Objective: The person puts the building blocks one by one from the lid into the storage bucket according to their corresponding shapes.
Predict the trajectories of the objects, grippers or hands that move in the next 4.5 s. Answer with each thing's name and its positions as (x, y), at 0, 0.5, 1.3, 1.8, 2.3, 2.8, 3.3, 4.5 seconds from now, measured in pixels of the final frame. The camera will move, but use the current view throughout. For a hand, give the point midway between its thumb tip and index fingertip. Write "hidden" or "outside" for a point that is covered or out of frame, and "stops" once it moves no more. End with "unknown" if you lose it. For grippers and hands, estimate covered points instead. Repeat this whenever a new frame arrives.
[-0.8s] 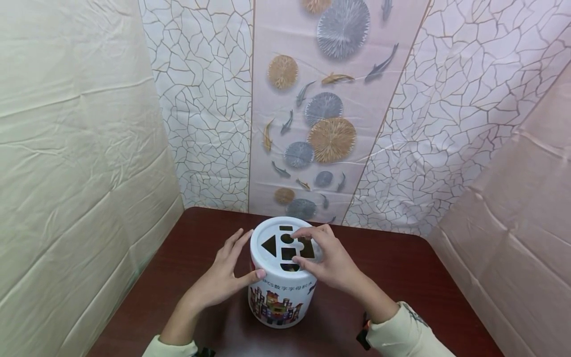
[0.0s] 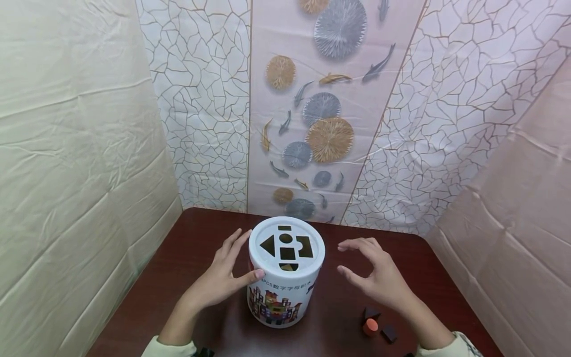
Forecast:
dark purple triangular block: (369, 314) (369, 314) (369, 314) (369, 311) (365, 297) (356, 283) (346, 264) (295, 237)
right hand: (343, 258) (369, 280) (372, 306) (367, 311) (366, 297) (361, 280) (354, 261) (302, 235)

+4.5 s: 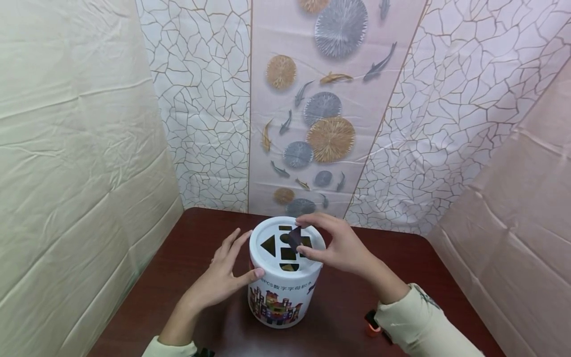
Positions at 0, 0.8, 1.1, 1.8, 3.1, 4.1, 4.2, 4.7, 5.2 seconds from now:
dark purple triangular block: (294, 238) (272, 240) (270, 240) hidden hidden hidden hidden hidden hidden
orange cylinder block: (371, 328) (371, 328) (371, 328) (371, 328) (371, 328) (370, 310) (368, 304) (360, 287) (350, 267)
right hand: (303, 235) (281, 235) (280, 237) (308, 241) (374, 314) (373, 307) (372, 302) (364, 285) (355, 265)

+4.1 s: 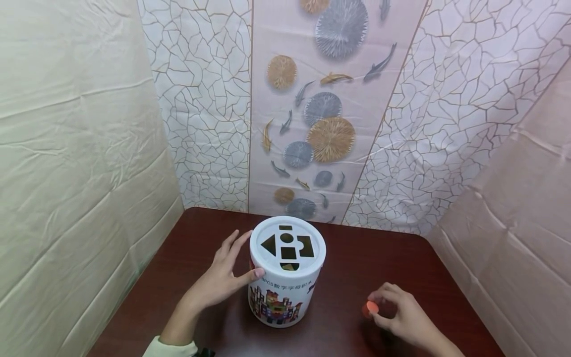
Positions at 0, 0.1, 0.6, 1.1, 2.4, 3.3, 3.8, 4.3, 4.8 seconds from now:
orange cylinder block: (370, 309) (368, 304) (360, 286) (350, 266) (303, 238) hidden hidden hidden hidden
right hand: (373, 306) (372, 302) (364, 284) (355, 265) (308, 235) (312, 231) (369, 265) (385, 305) (385, 327)

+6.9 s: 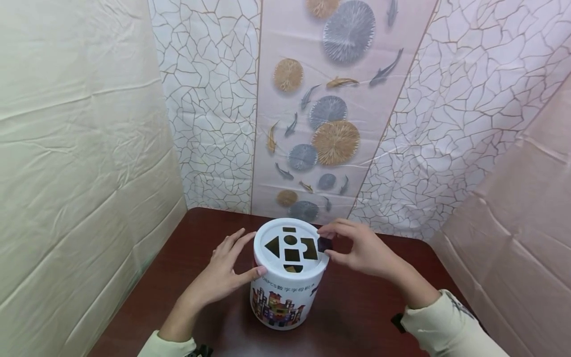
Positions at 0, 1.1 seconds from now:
dark purple rectangular block: (325, 244) (295, 247)
right hand: (328, 243) (298, 246)

